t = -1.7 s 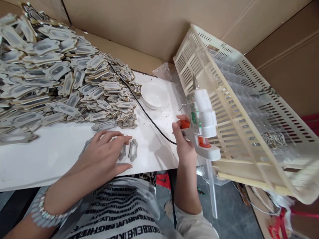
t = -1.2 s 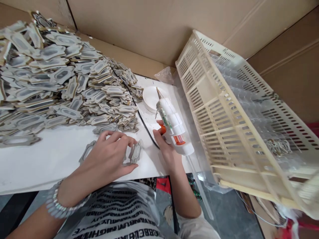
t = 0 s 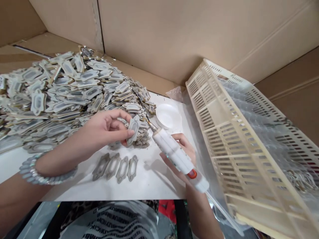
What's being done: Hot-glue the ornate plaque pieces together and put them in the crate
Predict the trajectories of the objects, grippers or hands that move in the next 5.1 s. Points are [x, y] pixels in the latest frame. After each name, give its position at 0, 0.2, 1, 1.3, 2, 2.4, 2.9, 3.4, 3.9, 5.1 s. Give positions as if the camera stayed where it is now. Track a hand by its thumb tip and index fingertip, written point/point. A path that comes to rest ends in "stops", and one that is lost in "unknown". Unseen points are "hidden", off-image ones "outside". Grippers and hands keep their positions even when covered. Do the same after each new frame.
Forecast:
white hot glue gun: [176, 157] [172, 158] [169, 159] [171, 159] [179, 155] [169, 166] [168, 165] [169, 164] [159, 164] [179, 149]
ornate plaque piece: [133, 130] [131, 130] [129, 132] [129, 132] [129, 131] [128, 127] [127, 127] [127, 127] [127, 122] hidden
left hand: [134, 130]/[128, 124] [133, 132]/[127, 126] [133, 136]/[128, 129] [133, 136]/[129, 129] [133, 133]/[129, 129] [129, 127]/[128, 129] [128, 129]/[127, 127] [128, 128]/[126, 128] [127, 123]/[123, 126] [103, 171]/[113, 154]
right hand: [163, 151]/[164, 154] [161, 150]/[161, 156] [161, 153]/[161, 162] [160, 154]/[163, 162] [165, 152]/[168, 157] [160, 158]/[155, 162] [161, 159]/[156, 163] [160, 159]/[158, 165] [163, 153]/[160, 157] [177, 145]/[173, 148]

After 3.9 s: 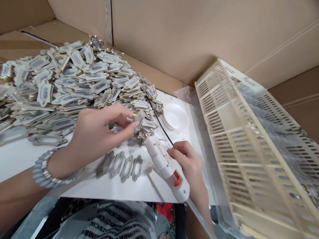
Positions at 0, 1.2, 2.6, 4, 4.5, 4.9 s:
white hot glue gun: [165, 166] [187, 152] [172, 164] [170, 160] [178, 166] [185, 164]
ornate plaque piece: [117, 164] [117, 164] [144, 131] [143, 132] [136, 123] [134, 119]
left hand: [136, 122]/[132, 124] [107, 168]/[117, 152] [145, 132]/[148, 119] [145, 135]/[151, 122] [139, 122]/[132, 96] [135, 120]/[132, 117]
right hand: [169, 154]/[166, 158] [184, 147]/[180, 151] [173, 153]/[170, 159] [173, 149]/[174, 154] [176, 151]/[176, 155] [179, 152]/[175, 158]

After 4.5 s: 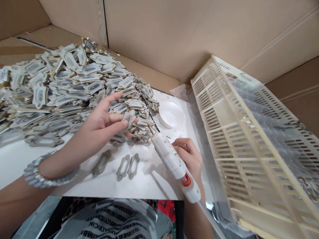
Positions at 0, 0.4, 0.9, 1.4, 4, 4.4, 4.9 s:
white hot glue gun: [173, 163] [180, 161] [163, 168] [158, 166] [172, 153] stops
left hand: [131, 120]/[125, 96] [128, 119]/[125, 116] [129, 120]/[122, 118] [129, 123]/[123, 122] [70, 142]/[66, 144] [99, 156]/[87, 163] [96, 150]/[95, 152]
right hand: [170, 148]/[171, 152] [174, 149]/[170, 155] [164, 155]/[157, 158] [161, 158]/[154, 161] [172, 150]/[169, 147] [174, 150]/[166, 150] [173, 148]/[168, 149]

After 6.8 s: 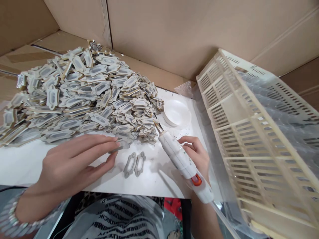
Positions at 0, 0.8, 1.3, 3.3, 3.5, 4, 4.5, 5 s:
white hot glue gun: [181, 161] [167, 168] [167, 167] [197, 166] [181, 172] [175, 170] [173, 169] [172, 168]
ornate plaque piece: [119, 145] [127, 131] [127, 131] [121, 141] [121, 142] [121, 146] stops
left hand: [111, 150]/[116, 148] [127, 134]/[127, 136] [126, 135]/[130, 138] [130, 145]/[120, 131] [128, 144]/[118, 133] [130, 147]/[120, 138] [127, 147]/[123, 139] [125, 146]/[121, 139]
right hand: [175, 150]/[172, 153] [169, 150]/[165, 156] [168, 153]/[164, 154] [173, 168]/[172, 166] [166, 171]/[164, 172] [167, 168]/[163, 173] [163, 171]/[160, 172] [164, 168]/[161, 171]

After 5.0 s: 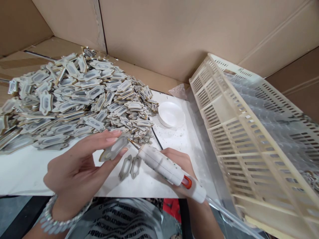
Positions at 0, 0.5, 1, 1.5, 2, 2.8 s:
white hot glue gun: [166, 168] [186, 150] [193, 145] [192, 146] [193, 147] [161, 173]
ornate plaque piece: [115, 147] [118, 132] [128, 118] [125, 119] stops
ornate plaque piece: [126, 168] [126, 168] [126, 168] [126, 168] [123, 158] [115, 145]
left hand: [120, 149]/[115, 141] [124, 133]/[116, 124] [131, 117]/[130, 102] [122, 179]/[129, 158] [118, 163]/[124, 151] [114, 148]/[101, 149]
right hand: [158, 169]/[156, 172] [165, 151]/[167, 155] [171, 147]/[169, 145] [171, 147]/[168, 145] [171, 147]/[170, 151] [157, 163]/[153, 167]

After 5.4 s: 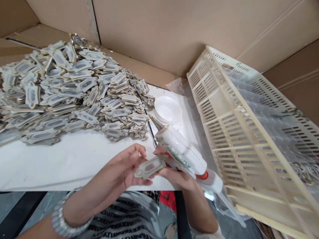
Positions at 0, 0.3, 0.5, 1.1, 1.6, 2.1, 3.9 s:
white hot glue gun: hidden [187, 157] [194, 160] [158, 173] [157, 171] [157, 171] [173, 152]
ornate plaque piece: [151, 167] [153, 175] [133, 165] [97, 149] [100, 154] [102, 152] hidden
left hand: [141, 155]/[145, 158] [146, 170]/[157, 169] [133, 172]/[139, 150] [111, 149]/[100, 137] [113, 149]/[104, 140] [113, 150]/[105, 141] [115, 165]/[109, 151]

